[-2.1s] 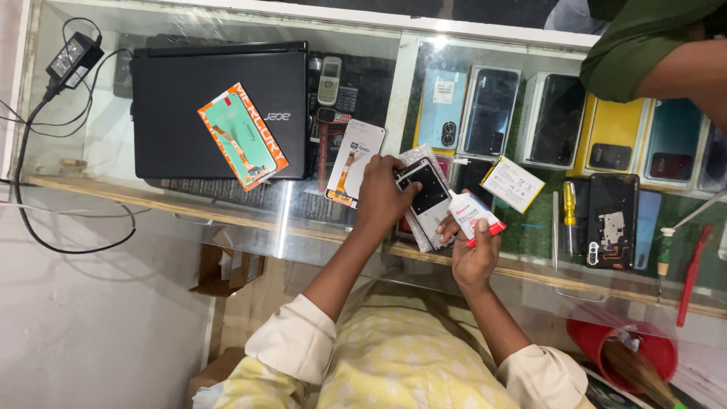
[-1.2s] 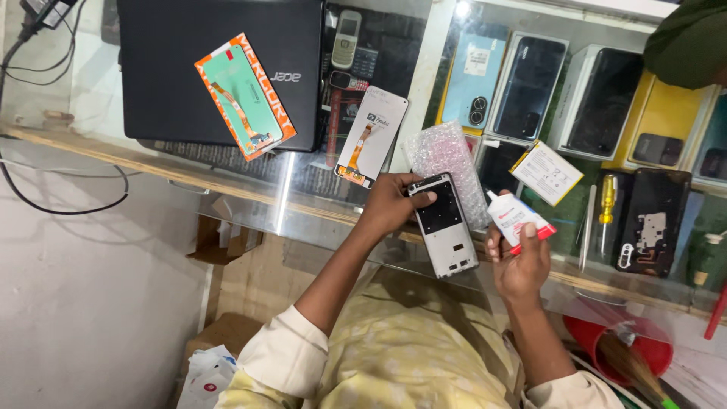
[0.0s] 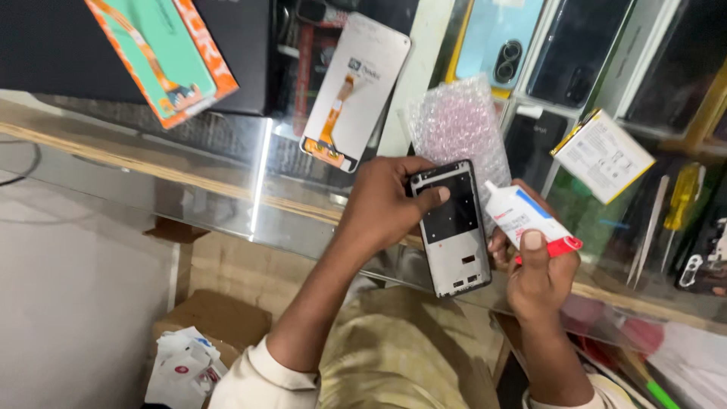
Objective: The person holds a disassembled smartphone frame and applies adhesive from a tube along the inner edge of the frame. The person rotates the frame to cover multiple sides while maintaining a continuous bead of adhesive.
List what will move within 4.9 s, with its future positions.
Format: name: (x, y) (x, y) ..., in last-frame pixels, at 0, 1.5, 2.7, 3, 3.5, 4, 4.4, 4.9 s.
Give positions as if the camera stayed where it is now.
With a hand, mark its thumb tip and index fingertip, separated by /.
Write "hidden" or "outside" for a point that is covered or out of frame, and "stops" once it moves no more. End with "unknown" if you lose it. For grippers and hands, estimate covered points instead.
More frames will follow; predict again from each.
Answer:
black and silver smartphone frame: (451, 228) (438, 264) stops
white adhesive tube with red end: (530, 223) (487, 263) (472, 257) (473, 257) (473, 254) (474, 253) stops
bubble wrap pouch: (460, 153) (446, 210) stops
left hand: (443, 196)/(441, 182) (436, 231)/(436, 228) (428, 227)/(432, 225) stops
right hand: (537, 231)/(521, 191) (480, 264)/(496, 228) (461, 259)/(481, 223) (463, 258)/(481, 223) (462, 253)/(483, 219) (464, 253)/(485, 218) (466, 251)/(488, 216) (469, 249)/(489, 215)

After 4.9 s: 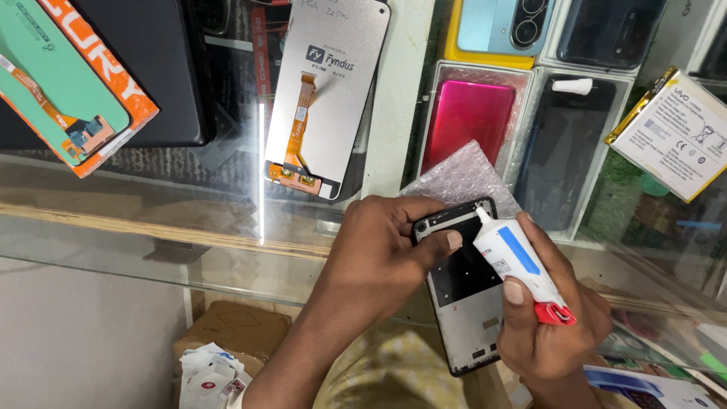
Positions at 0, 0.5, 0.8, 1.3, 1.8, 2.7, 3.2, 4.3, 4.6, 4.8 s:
white adhesive tube with red end: (521, 269) (522, 268) (524, 268) (524, 267) (527, 265) (526, 264) (529, 264) (540, 261) stops
left hand: (452, 242)/(454, 240) (456, 239)/(458, 237) (455, 238)/(460, 233) (456, 238)/(462, 230) (457, 237)/(462, 229) (456, 238)/(465, 237) (458, 237)/(466, 230) stops
right hand: (509, 270)/(532, 219) (509, 267)/(534, 215) (511, 268)/(534, 217) (513, 267)/(535, 215) (514, 266)/(538, 216) (516, 264)/(540, 214) (520, 264)/(542, 216) (527, 260)/(548, 215) stops

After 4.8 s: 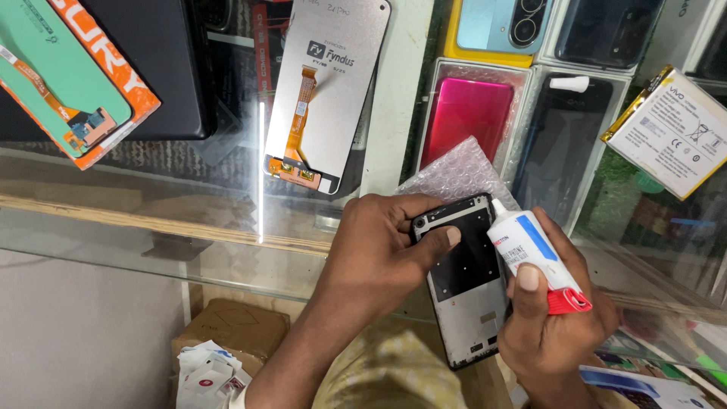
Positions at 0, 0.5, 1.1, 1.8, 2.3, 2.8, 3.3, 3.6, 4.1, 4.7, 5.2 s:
white adhesive tube with red end: (537, 260) (537, 262) (541, 263) (544, 268) (550, 276) (543, 272) (546, 276) (548, 278) (548, 280) (550, 286) (551, 293)
right hand: (522, 258)/(545, 214) (523, 259)/(542, 214) (531, 260)/(546, 216) (534, 263)/(548, 222) (544, 274)/(555, 226) (535, 272)/(551, 225) (539, 273)/(551, 227) (538, 276)/(551, 230) (540, 281)/(551, 234) (543, 284)/(554, 238) (543, 291)/(554, 244)

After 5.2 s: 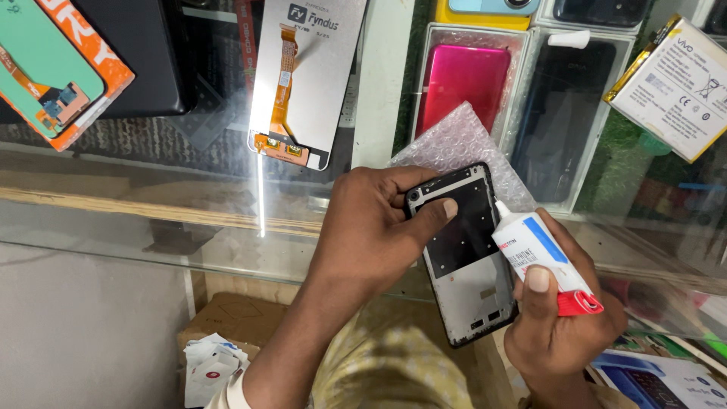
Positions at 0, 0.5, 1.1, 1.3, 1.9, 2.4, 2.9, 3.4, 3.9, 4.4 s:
white adhesive tube with red end: (544, 262) (545, 272) (545, 262) (546, 265) (547, 270) (548, 275) (548, 280) (550, 285) (550, 289) (550, 295)
right hand: (536, 259)/(547, 214) (537, 270)/(552, 220) (540, 262)/(546, 216) (541, 264)/(546, 218) (542, 268)/(544, 227) (544, 274)/(549, 228) (542, 276)/(550, 232) (546, 283)/(553, 239) (546, 289)/(549, 243) (546, 293)/(550, 248)

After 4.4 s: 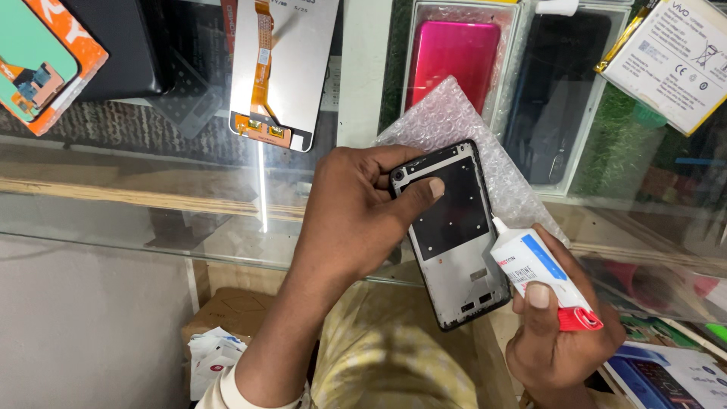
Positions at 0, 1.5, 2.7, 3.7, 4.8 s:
white adhesive tube with red end: (543, 278) (545, 291) (549, 305) (547, 315) (551, 328)
right hand: (539, 276)/(544, 231) (542, 293)/(546, 246) (550, 305)/(552, 255) (546, 313)/(548, 268) (550, 325)/(551, 283)

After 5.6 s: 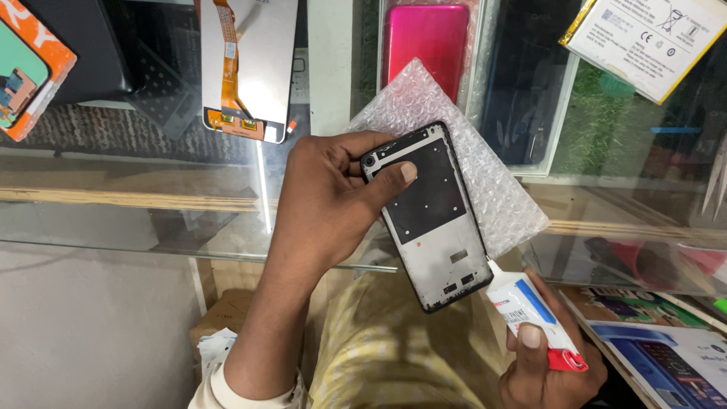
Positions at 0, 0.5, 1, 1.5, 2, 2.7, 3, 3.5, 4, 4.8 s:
black and silver smartphone frame: (428, 217) (429, 216) (428, 215) (428, 214) (429, 213) (430, 212) (432, 209) (439, 200) (411, 211) (420, 216)
white adhesive tube with red end: (534, 319) (537, 325) (539, 328) (540, 332) (542, 336) (542, 339) (585, 365) outside (655, 268) (619, 197)
left hand: (410, 172)/(414, 152) (410, 173)/(414, 151) (412, 170)/(412, 151) (410, 171)/(411, 151) (413, 167)/(411, 147) (411, 166)/(410, 148) (414, 165)/(413, 147) (379, 157)/(382, 141) (351, 231)/(339, 226) (381, 252)/(375, 241)
right hand: (534, 319)/(538, 280) (534, 326)/(539, 285) (538, 327)/(540, 288) (537, 330)/(540, 293) (539, 335)/(541, 297) (540, 341)/(539, 303) (584, 350)/(569, 314) outside/(713, 351) (660, 309)/(645, 226) (599, 215)/(626, 155)

